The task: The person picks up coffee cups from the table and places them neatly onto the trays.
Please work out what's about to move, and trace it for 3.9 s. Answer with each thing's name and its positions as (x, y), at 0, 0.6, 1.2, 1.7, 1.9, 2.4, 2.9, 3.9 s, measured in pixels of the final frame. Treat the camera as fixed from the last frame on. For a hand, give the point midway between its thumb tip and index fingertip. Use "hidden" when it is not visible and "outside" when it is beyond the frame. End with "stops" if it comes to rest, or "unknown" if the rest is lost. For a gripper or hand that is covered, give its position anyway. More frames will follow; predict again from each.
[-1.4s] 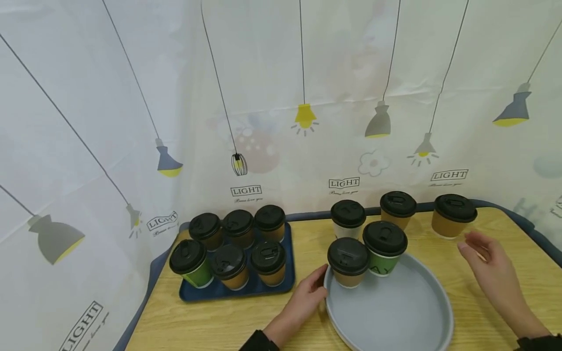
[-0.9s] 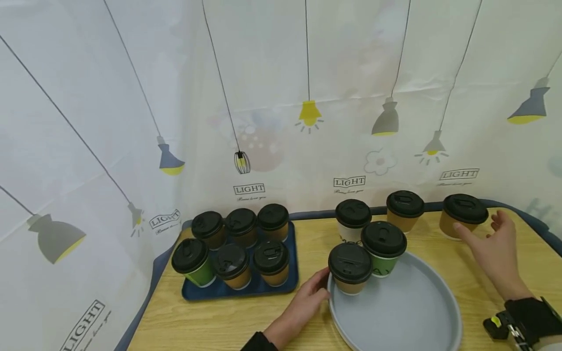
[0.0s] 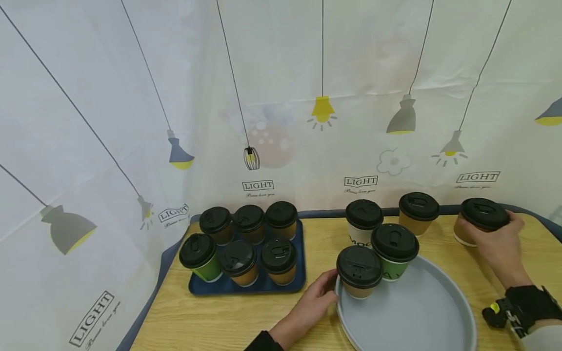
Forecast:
brown paper coffee cup with black lid: (480, 220) (495, 233) (485, 245) (463, 255) (458, 259) (449, 263) (442, 268) (437, 273)
right hand: (478, 213) (488, 226) (478, 236) (460, 247) (455, 250) (445, 254) (438, 258) (445, 259)

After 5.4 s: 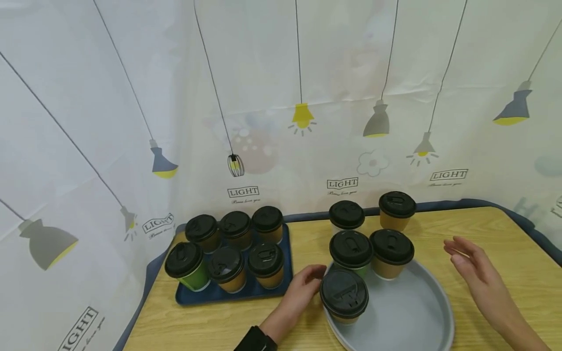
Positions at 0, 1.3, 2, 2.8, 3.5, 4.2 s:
brown paper coffee cup with black lid: (391, 253) (368, 251) stops
brown paper coffee cup with black lid: (396, 211) (396, 211) (397, 211) (400, 209) (414, 219) (425, 245)
right hand: (446, 242) (419, 215) (399, 202) (398, 201) (411, 212) (421, 236)

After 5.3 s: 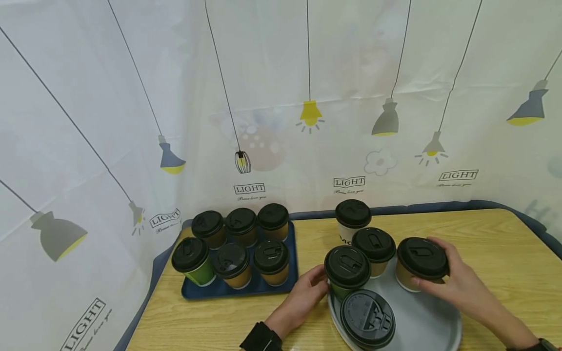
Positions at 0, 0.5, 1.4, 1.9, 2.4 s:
brown paper coffee cup with black lid: (374, 251) (374, 251) (366, 251) (354, 258) hidden
brown paper coffee cup with black lid: (421, 264) (419, 265) (412, 260) (394, 253) hidden
right hand: (414, 253) (413, 254) (442, 247) (441, 245) unknown

